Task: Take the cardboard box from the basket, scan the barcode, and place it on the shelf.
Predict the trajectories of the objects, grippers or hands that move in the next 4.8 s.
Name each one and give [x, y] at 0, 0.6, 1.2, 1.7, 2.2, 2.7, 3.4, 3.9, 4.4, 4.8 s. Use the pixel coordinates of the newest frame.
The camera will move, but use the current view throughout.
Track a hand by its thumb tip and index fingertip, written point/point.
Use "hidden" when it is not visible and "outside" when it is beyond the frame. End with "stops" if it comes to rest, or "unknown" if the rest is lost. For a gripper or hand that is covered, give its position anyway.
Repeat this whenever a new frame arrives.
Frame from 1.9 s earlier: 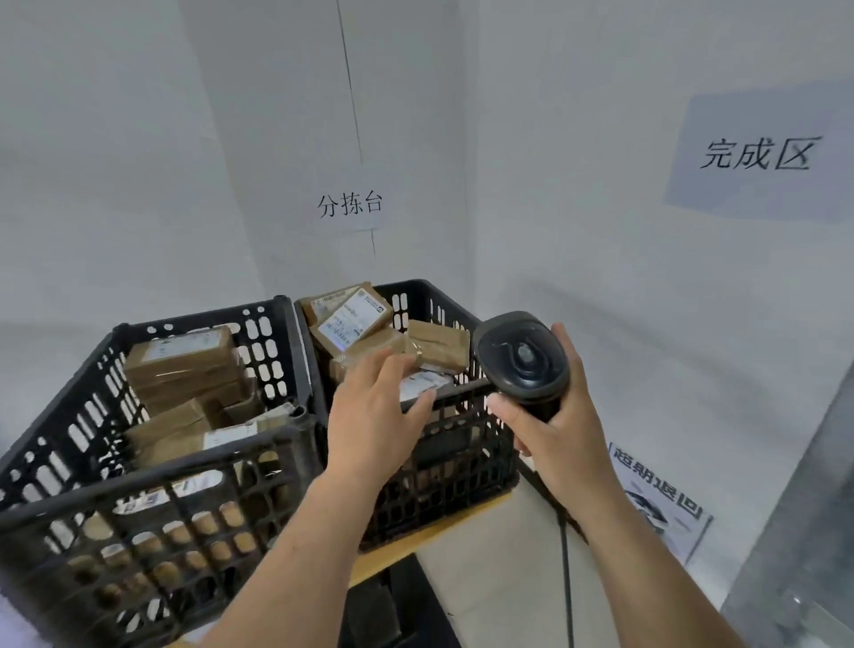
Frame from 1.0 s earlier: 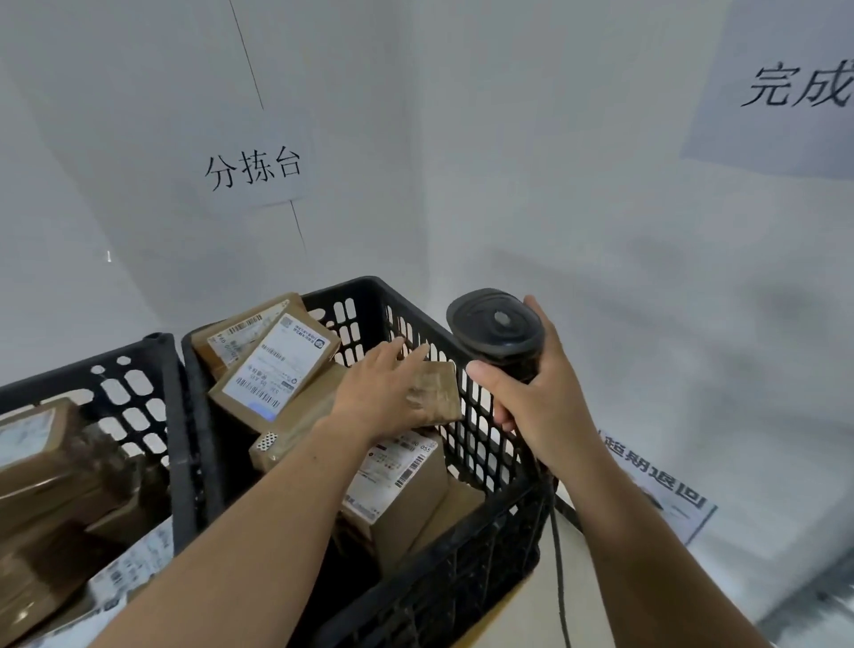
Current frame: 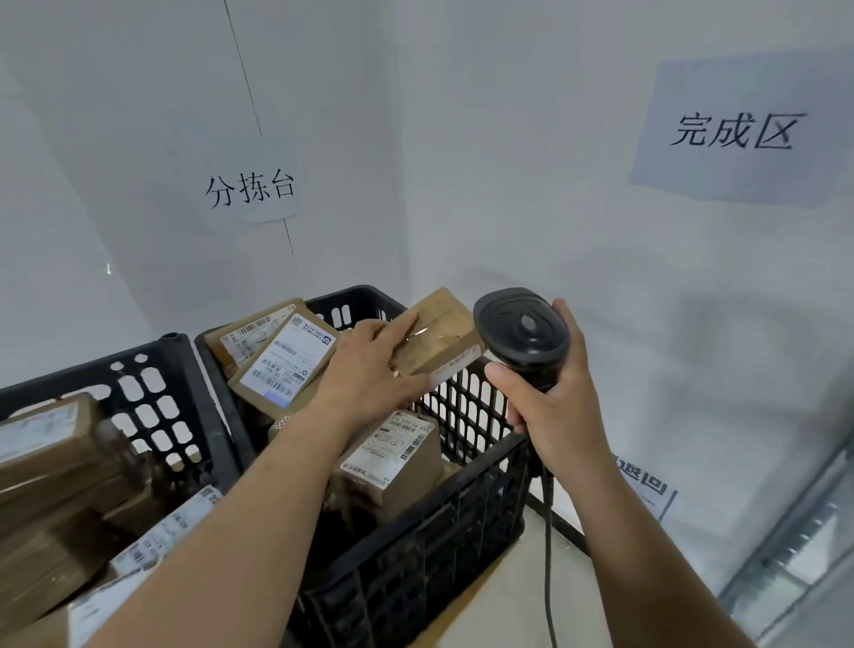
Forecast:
black barcode scanner: [523, 337] outside hidden hidden hidden hidden hidden hidden hidden hidden
small flat taped cardboard box: [432, 337] [689, 579] outside hidden hidden hidden hidden hidden hidden hidden
left hand: [436, 374]/[412, 304] [715, 600]/[678, 538] outside unknown
right hand: [483, 365]/[553, 292] outside unknown

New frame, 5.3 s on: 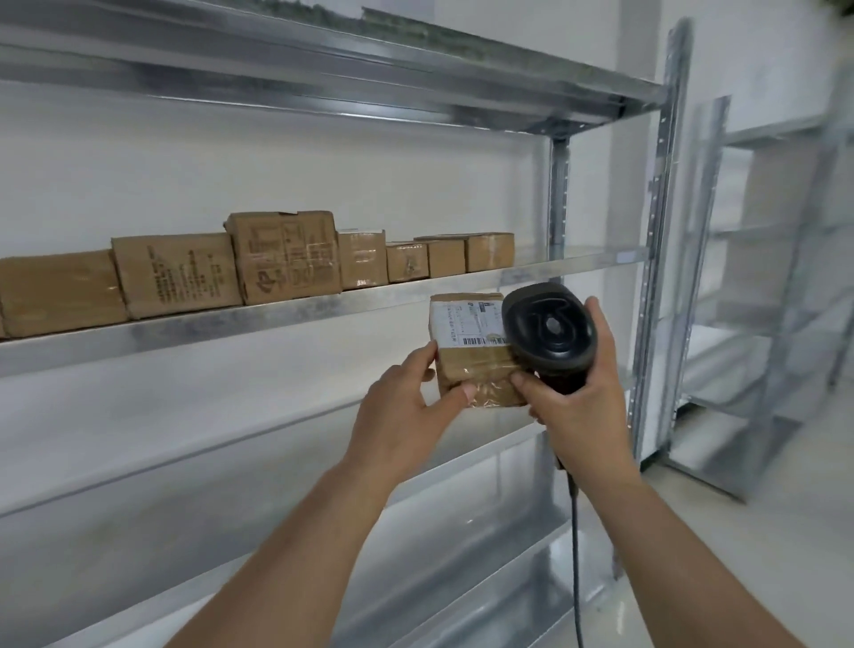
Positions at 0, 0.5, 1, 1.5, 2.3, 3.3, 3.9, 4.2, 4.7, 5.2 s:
black barcode scanner: [550, 337] [590, 313] [626, 252] [567, 226] [564, 240] [225, 510] hidden hidden hidden hidden
small flat taped cardboard box: [474, 350] [535, 315] [583, 263] [542, 241] [540, 242] hidden hidden hidden hidden hidden
left hand: [474, 385]/[447, 335] [531, 334]/[514, 311] [583, 279]/[569, 266] [538, 246]/[528, 248] [532, 252]/[518, 249] [111, 640]/outside unknown
right hand: [511, 379]/[587, 294] [562, 337]/[619, 287] [606, 275]/[649, 230] [559, 247]/[579, 211] [551, 256]/[576, 222] [183, 603]/[241, 438] unknown

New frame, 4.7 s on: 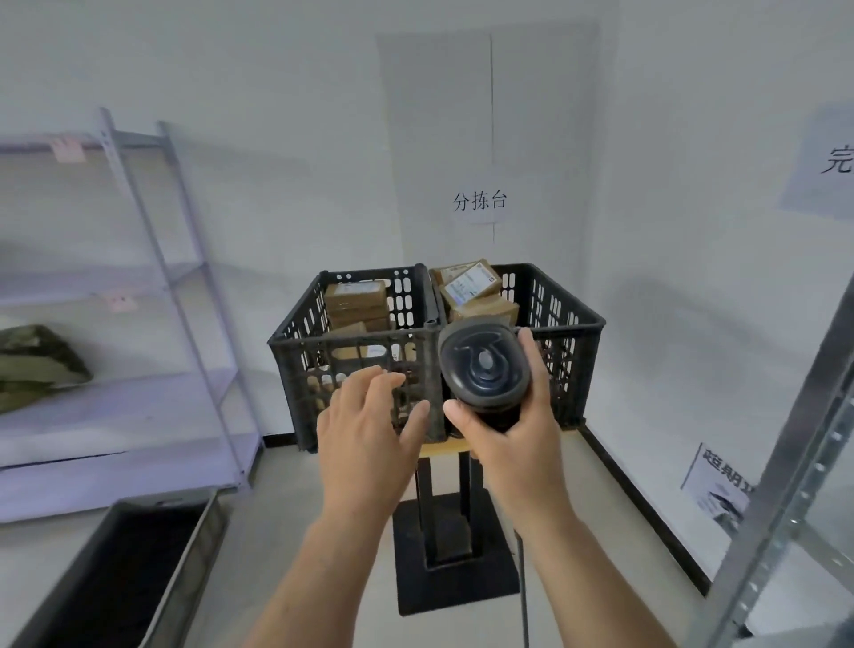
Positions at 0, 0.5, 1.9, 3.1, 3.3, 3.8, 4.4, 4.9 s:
black barcode scanner: [486, 371] [398, 299] [381, 248] [380, 249] [381, 249] [389, 237] [369, 261] [350, 269]
cardboard box marked 3753: [356, 299] [356, 299] [356, 299] [355, 309] [355, 310] [351, 268] [356, 260] [360, 269]
left hand: [419, 406]/[398, 383] [348, 322]/[332, 296] [352, 272]/[352, 261] [354, 306]/[349, 290] [347, 309]/[348, 294] [345, 276]/[336, 252] [351, 281]/[338, 245] [348, 291]/[337, 247]
right hand: [447, 411]/[517, 329] [373, 325]/[421, 270] [365, 256]/[394, 233] [368, 260]/[394, 234] [368, 260]/[395, 235] [374, 249]/[402, 222] [347, 277]/[377, 248] [326, 286]/[362, 249]

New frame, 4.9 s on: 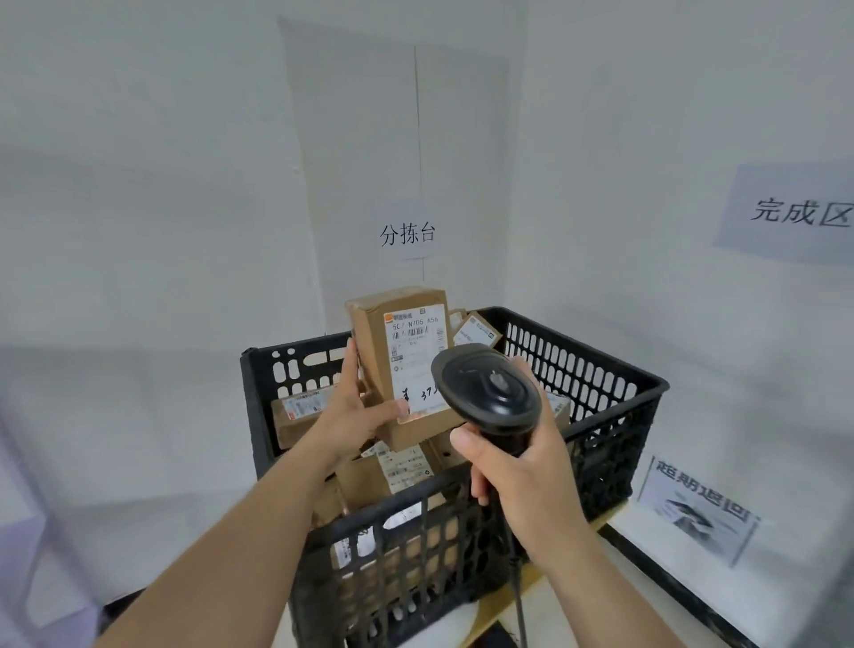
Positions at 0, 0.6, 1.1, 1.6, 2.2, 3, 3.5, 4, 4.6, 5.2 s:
black barcode scanner: [490, 397] [557, 424] [562, 420] [580, 421] [610, 504] [674, 483] [835, 510] hidden hidden hidden
cardboard box marked 3753: [407, 365] [447, 374] [448, 372] [457, 377] [455, 376] [491, 370] [694, 448] outside hidden hidden
left hand: [408, 410]/[361, 332] [452, 422]/[399, 333] [454, 419]/[397, 335] [460, 419]/[406, 336] [452, 375]/[444, 318] [494, 367]/[475, 326] [661, 425]/[644, 405] outside unknown
right hand: [451, 439]/[494, 354] [511, 470]/[552, 382] [520, 464]/[562, 378] [535, 470]/[579, 374] [572, 562]/[621, 434] [613, 528]/[712, 424] [745, 546]/outside unknown

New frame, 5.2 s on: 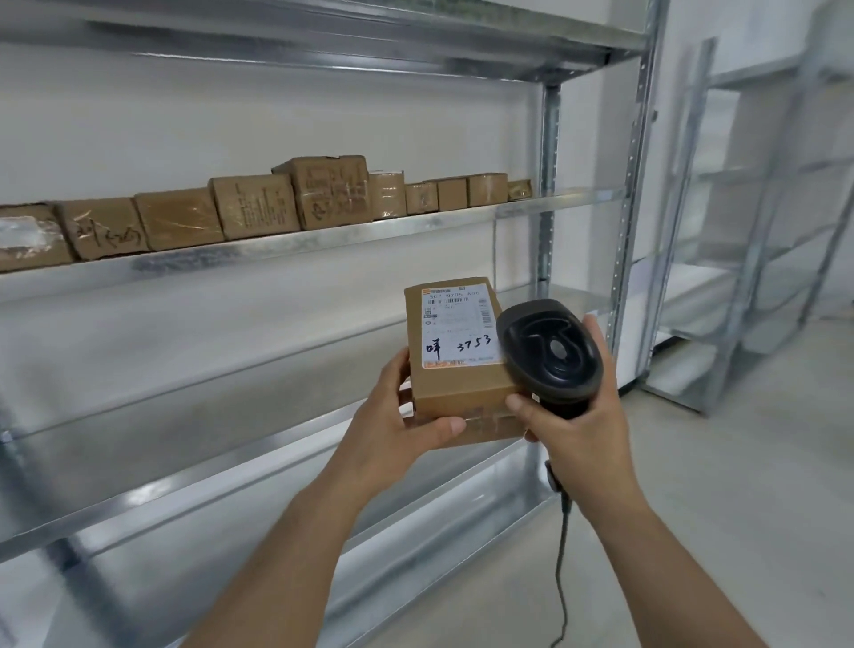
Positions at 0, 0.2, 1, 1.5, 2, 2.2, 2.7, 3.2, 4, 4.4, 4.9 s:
black barcode scanner: [551, 358] [562, 327] [559, 288] [629, 243] [656, 178] [630, 161] [583, 150] [555, 158] [561, 222] [534, 253] [463, 313]
cardboard box marked 3753: [460, 361] [485, 329] [508, 288] [578, 248] [610, 189] [590, 173] [569, 169] [554, 175] [583, 172] hidden hidden
left hand: [458, 423]/[423, 344] [483, 385]/[453, 320] [501, 320]/[488, 281] [571, 269]/[567, 240] [607, 203]/[593, 185] [590, 183]/[575, 170] [562, 171]/[538, 171] [534, 184]/[525, 184] [540, 235]/[508, 228] [514, 282]/[474, 284] [442, 366]/[379, 384]
right hand: [501, 399]/[591, 311] [519, 365]/[595, 287] [531, 312]/[584, 265] [601, 264]/[650, 224] [634, 197]/[672, 161] [610, 176]/[635, 151] [574, 167]/[579, 149] [551, 173]/[558, 149] [556, 240]/[563, 203] [543, 271]/[523, 233] [481, 346]/[445, 280]

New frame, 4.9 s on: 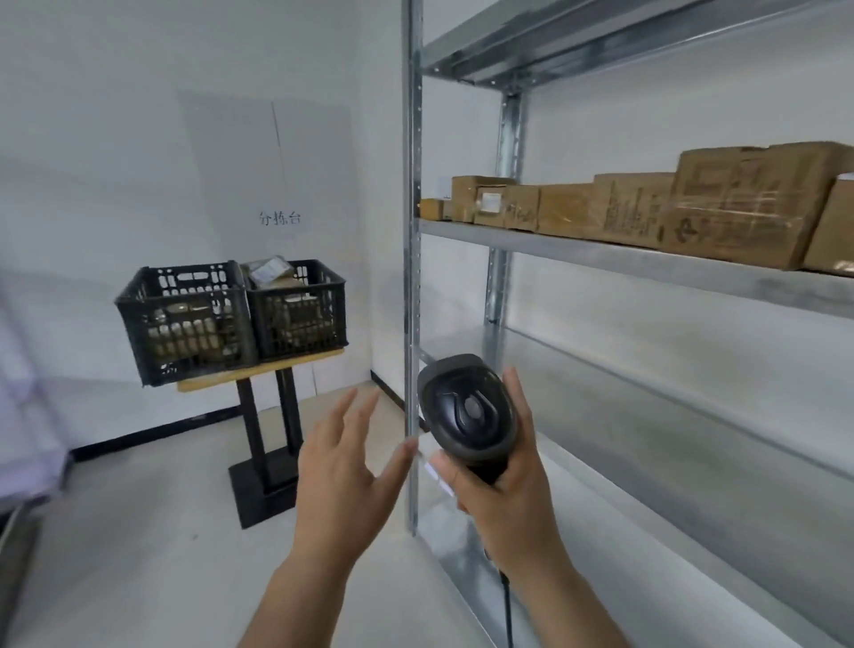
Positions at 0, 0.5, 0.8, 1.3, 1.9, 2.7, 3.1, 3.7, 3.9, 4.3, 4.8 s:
black barcode scanner: [468, 415] [260, 374] [248, 354] [298, 282] [220, 267] [193, 219] [189, 234] [194, 254] [199, 259] [201, 261] [195, 253]
left hand: [413, 439]/[376, 392] [230, 409]/[210, 381] [223, 379]/[207, 357] [277, 303]/[261, 291] [193, 279]/[182, 270] [169, 241]/[160, 226] [169, 256]/[163, 244] [184, 281]/[181, 269] [184, 292]/[180, 283] [187, 302]/[182, 288] [180, 297]/[180, 286]
right hand: [428, 464]/[509, 363] [233, 412]/[285, 331] [228, 386]/[269, 321] [283, 302]/[314, 261] [207, 282]/[233, 250] [182, 229]/[204, 206] [179, 243]/[200, 224] [185, 261]/[205, 245] [189, 266]/[210, 250] [192, 268]/[212, 251] [187, 260]/[207, 243]

